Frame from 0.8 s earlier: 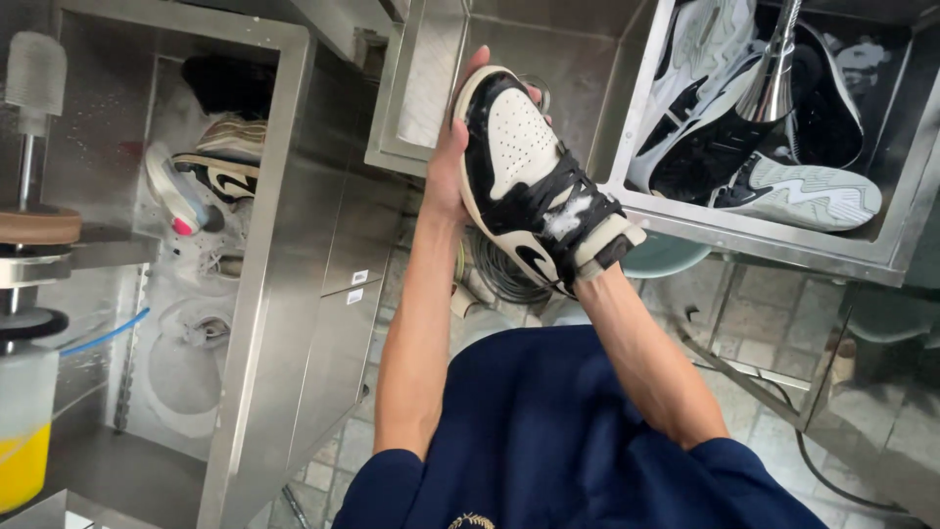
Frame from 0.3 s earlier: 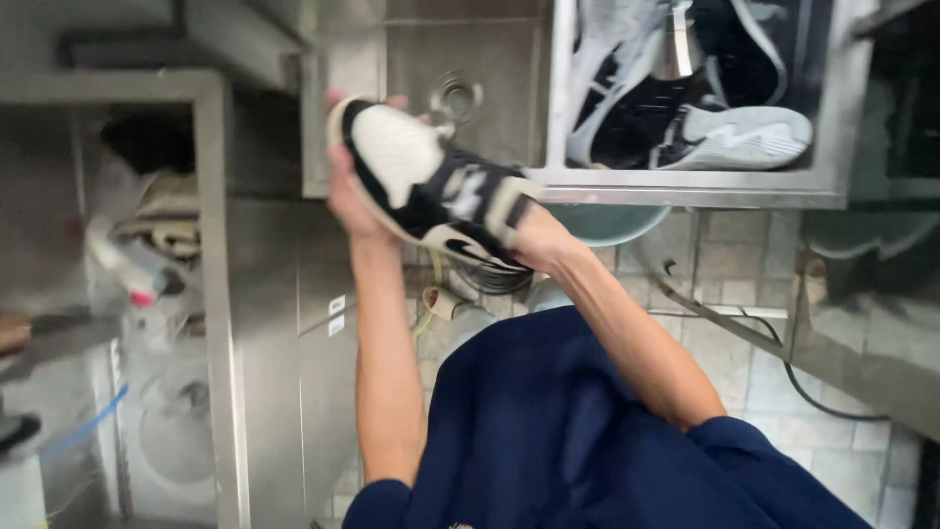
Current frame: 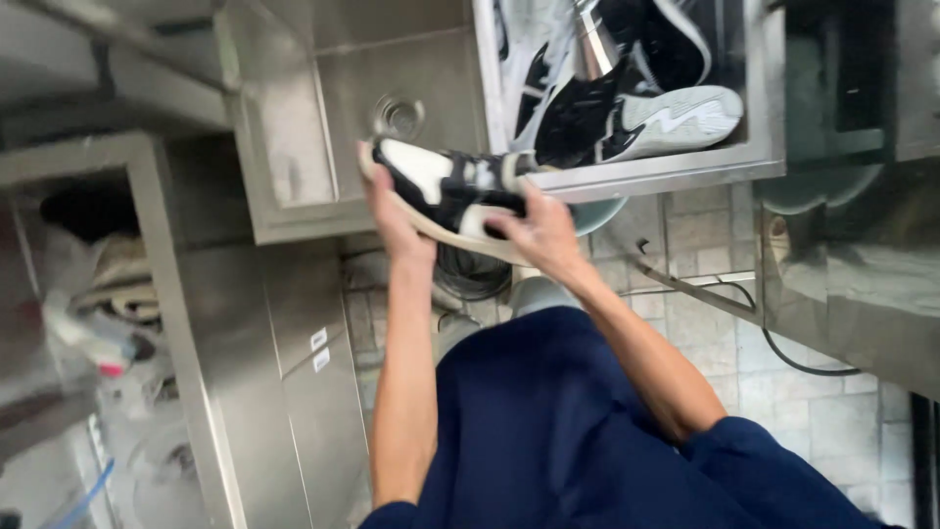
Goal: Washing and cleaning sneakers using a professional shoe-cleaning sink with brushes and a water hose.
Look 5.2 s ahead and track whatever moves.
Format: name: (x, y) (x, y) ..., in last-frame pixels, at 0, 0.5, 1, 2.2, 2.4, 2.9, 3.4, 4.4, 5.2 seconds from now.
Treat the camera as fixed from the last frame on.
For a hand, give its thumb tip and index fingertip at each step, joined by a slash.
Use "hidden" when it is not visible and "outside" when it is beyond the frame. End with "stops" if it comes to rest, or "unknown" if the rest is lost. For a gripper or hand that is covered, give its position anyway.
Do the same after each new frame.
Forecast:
black and white Nike sneaker: (455, 198) (557, 115) (287, 83) (669, 135) stops
black and white Nike sneaker: (126, 306) (126, 306) (126, 306) (126, 306) (126, 306) (126, 306) (121, 103) outside outside
left hand: (374, 168)/(363, 140) (372, 243)/(387, 232) (340, 323)/(355, 313) (290, 487)/(281, 482) (300, 497)/(249, 506) unknown
right hand: (491, 213)/(504, 187) (567, 131)/(587, 110) (293, 66)/(309, 68) (662, 176)/(655, 172) (723, 214)/(730, 199) (282, 120)/(273, 74) (277, 139)/(287, 90) (192, 390)/(204, 418) (284, 395)/(287, 341)

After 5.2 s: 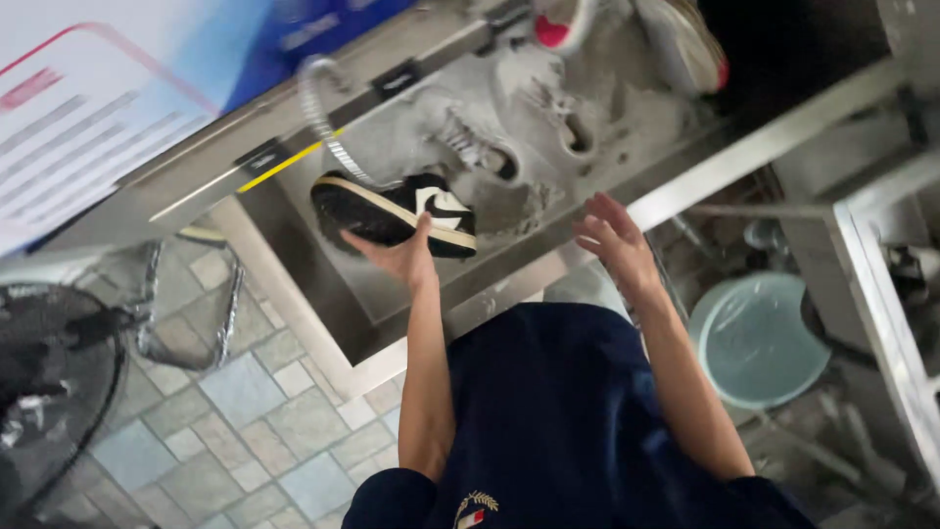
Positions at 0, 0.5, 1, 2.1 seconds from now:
black and white Nike sneaker: (914, 275) (914, 275) (812, 229) (638, 209)
black and white Nike sneaker: (397, 215) (456, 285) hidden (598, 203)
left hand: (425, 216)/(342, 230) (444, 299)/(482, 289) unknown
right hand: (591, 223)/(595, 197) (787, 316)/(771, 302) (806, 248)/(810, 258) (646, 247)/(643, 230)

